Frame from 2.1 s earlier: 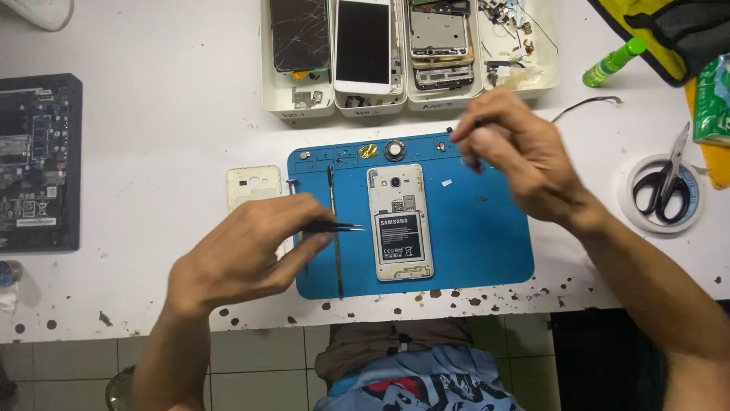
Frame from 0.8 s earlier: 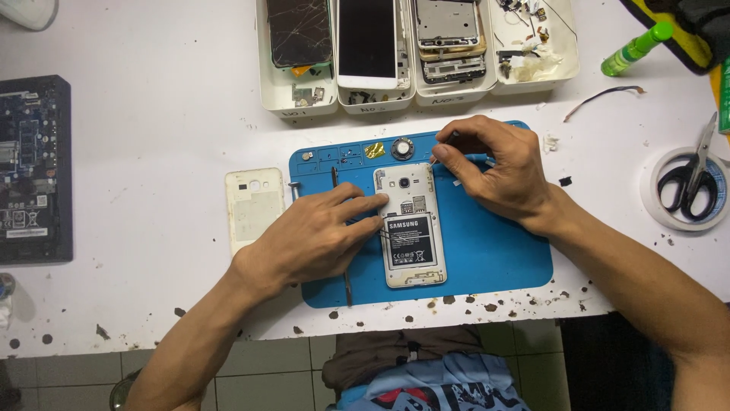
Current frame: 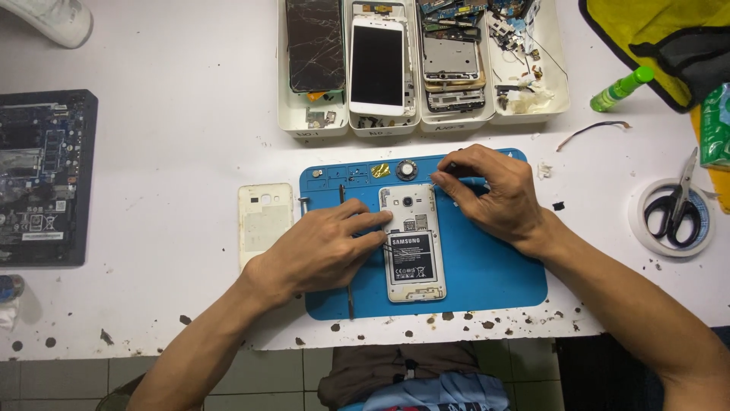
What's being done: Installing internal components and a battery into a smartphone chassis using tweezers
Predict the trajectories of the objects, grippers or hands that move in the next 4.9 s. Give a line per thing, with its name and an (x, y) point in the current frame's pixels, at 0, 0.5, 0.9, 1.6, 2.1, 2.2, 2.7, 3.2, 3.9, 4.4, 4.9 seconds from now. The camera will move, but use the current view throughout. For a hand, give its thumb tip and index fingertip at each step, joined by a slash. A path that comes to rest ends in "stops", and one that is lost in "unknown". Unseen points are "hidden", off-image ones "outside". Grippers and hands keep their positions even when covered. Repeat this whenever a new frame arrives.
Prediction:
right hand: (438, 172)/(440, 166) (438, 174)/(438, 167) (437, 174)/(437, 169) (430, 181)/(421, 170) (442, 186)/(434, 172) (442, 188)/(432, 174) (442, 174)/(433, 168) (440, 171)/(436, 167) (443, 173)/(437, 168) (438, 179)/(432, 175) (439, 181)/(429, 171)

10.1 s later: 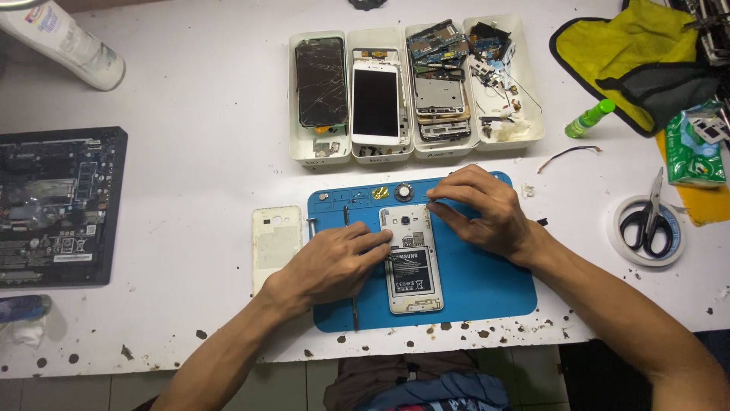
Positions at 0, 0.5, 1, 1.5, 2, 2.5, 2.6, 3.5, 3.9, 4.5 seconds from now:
black tweezers: (388, 259) (387, 259) (388, 259) (389, 259) (390, 258) (390, 259) (390, 259) (354, 229) (364, 221) (366, 218)
left hand: (374, 252)/(394, 248) (375, 252)/(395, 246) (376, 253)/(397, 246) (376, 254)/(397, 247) (375, 253)/(395, 248) (373, 254)/(394, 249) (375, 254)/(395, 249) (354, 233)/(365, 209) (356, 221)/(361, 221) (358, 221)/(363, 218)

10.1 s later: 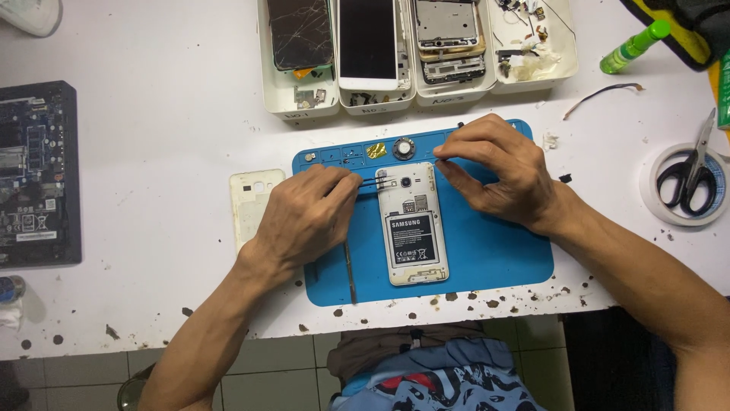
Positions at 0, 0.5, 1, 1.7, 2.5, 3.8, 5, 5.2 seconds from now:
black tweezers: (364, 183) (364, 183) (364, 182) (363, 183) (363, 182) (362, 183) (385, 180) (390, 174)
small black precision screwdriver: (439, 158) (446, 149) (445, 153) (444, 153) (440, 157) (441, 158) (460, 142) (464, 140)
left hand: (352, 184)/(360, 183) (352, 185)/(361, 184) (351, 184)/(359, 183) (351, 184)/(358, 183) (351, 184)/(359, 185) (351, 185)/(359, 183) (375, 181)/(385, 176) (378, 179)/(387, 174)
right hand: (439, 160)/(434, 151) (446, 150)/(441, 142) (445, 153)/(442, 147) (443, 154)/(439, 147) (443, 157)/(437, 150) (441, 160)/(434, 150) (458, 140)/(457, 130) (461, 137)/(459, 128)

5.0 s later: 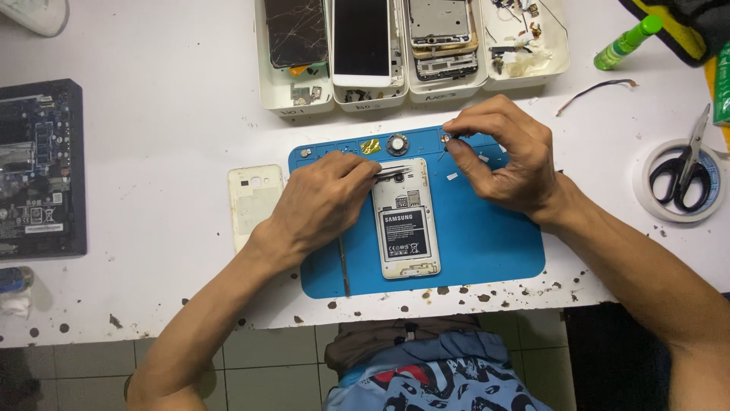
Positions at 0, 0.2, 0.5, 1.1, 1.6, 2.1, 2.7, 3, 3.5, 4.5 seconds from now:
black tweezers: (378, 175) (382, 169) (390, 167) (389, 168) (389, 168) (389, 168) (390, 168) (388, 167) (361, 156) (375, 178)
small black precision screwdriver: (449, 137) (453, 135) (455, 134) (457, 133) (457, 133) (449, 136) (452, 152) hidden hidden hidden
left hand: (367, 175)/(378, 171) (371, 174)/(380, 169) (379, 173)/(388, 169) (377, 169)/(387, 169) (379, 168)/(387, 168) (376, 168)/(386, 168) (378, 166)/(388, 169) (376, 166)/(386, 165) (361, 156)/(372, 138) (379, 168)/(381, 147)
right hand: (448, 135)/(446, 125) (450, 132)/(448, 123) (453, 133)/(449, 121) (453, 132)/(451, 121) (452, 132)/(450, 122) (447, 135)/(445, 127) (445, 153)/(431, 149) (427, 187)/(429, 152) (465, 181)/(441, 172) (425, 197)/(415, 170)

